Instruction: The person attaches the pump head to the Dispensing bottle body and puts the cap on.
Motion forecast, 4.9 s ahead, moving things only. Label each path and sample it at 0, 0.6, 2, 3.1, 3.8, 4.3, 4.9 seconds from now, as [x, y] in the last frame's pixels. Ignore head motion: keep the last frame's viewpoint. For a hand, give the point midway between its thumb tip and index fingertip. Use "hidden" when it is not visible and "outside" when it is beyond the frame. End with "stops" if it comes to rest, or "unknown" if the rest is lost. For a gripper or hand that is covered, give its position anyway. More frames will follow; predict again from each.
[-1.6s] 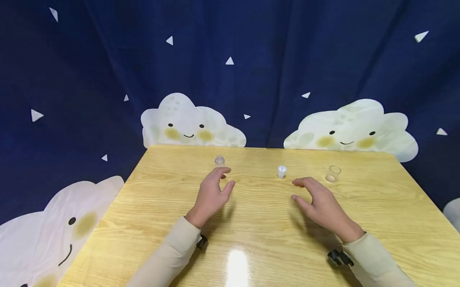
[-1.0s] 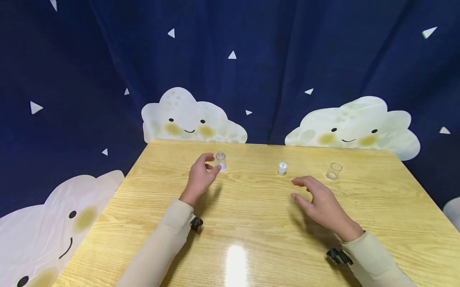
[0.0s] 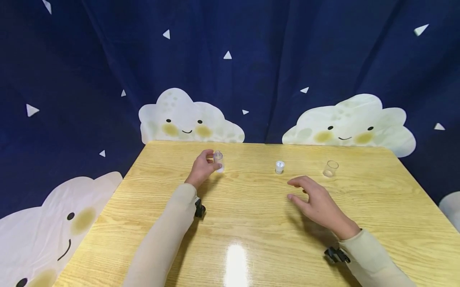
clear dispensing bottle body: [219, 162] [220, 162] [223, 158] [246, 165] [260, 172] [256, 173] [254, 171]
left hand: [220, 157] [224, 162] [226, 158] [249, 165] [262, 172] [259, 174] [255, 172]

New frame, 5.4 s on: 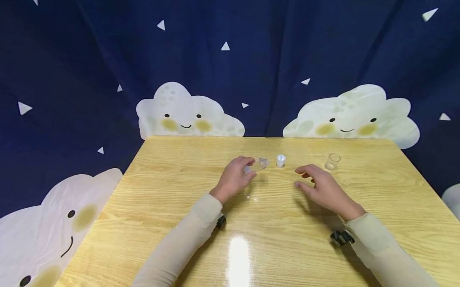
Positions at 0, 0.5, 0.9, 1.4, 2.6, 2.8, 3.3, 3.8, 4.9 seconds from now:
white pump head: [281, 160] [281, 160] [281, 160] [281, 160] [279, 161] [280, 161] [283, 160] [287, 160] [294, 163]
right hand: [297, 177] [299, 173] [293, 163] [290, 157] [281, 161] [281, 161] [283, 161] [288, 159] [294, 163]

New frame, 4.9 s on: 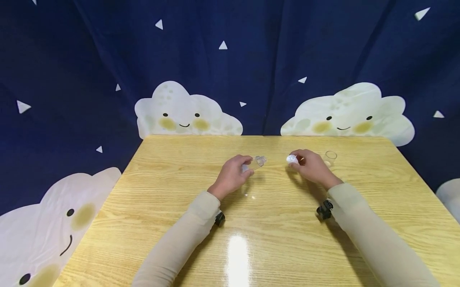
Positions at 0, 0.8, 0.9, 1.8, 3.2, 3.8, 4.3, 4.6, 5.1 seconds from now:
white pump head: [292, 160] [288, 160] [288, 161] [285, 161] [275, 161] [275, 166] stops
right hand: [292, 161] [288, 160] [288, 160] [283, 162] [276, 160] [275, 166] stops

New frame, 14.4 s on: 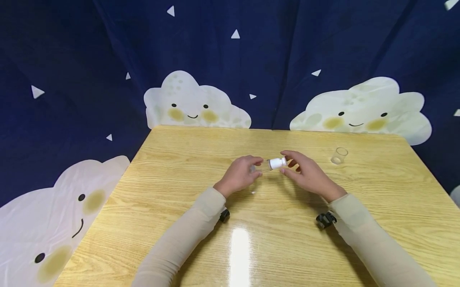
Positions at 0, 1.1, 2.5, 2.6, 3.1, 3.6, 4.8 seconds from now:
right hand: [282, 161] [280, 167] [282, 167] [282, 167] [280, 166] [280, 167] [348, 144]

